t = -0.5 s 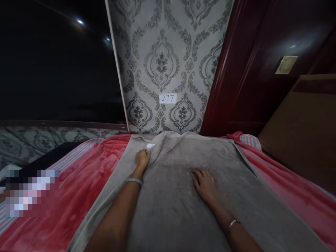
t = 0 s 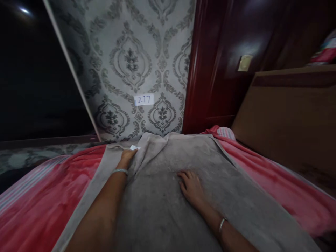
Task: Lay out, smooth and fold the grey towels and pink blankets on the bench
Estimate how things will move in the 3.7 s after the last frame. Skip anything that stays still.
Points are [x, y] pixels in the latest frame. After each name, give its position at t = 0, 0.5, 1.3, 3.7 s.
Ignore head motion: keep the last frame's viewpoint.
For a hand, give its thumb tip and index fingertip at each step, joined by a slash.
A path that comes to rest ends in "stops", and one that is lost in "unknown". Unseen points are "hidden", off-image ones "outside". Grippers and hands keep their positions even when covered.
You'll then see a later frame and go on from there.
grey towel: hidden hidden [170, 172] [166, 184]
right hand: [183, 182]/[177, 176] [183, 182]/[177, 175] [210, 132]/[208, 131] [253, 169]/[248, 170]

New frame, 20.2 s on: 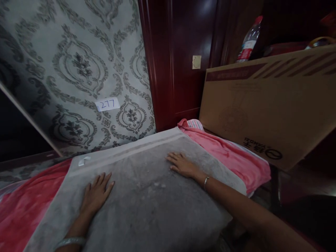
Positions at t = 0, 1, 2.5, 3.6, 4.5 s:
grey towel: [147, 190] [146, 183] [147, 211] stops
left hand: [110, 183]/[109, 174] [110, 187]/[108, 178] [54, 249]/[52, 231] outside outside/[77, 238]
right hand: [172, 165]/[167, 157] [183, 133]/[185, 134] [191, 178]/[188, 168] unknown

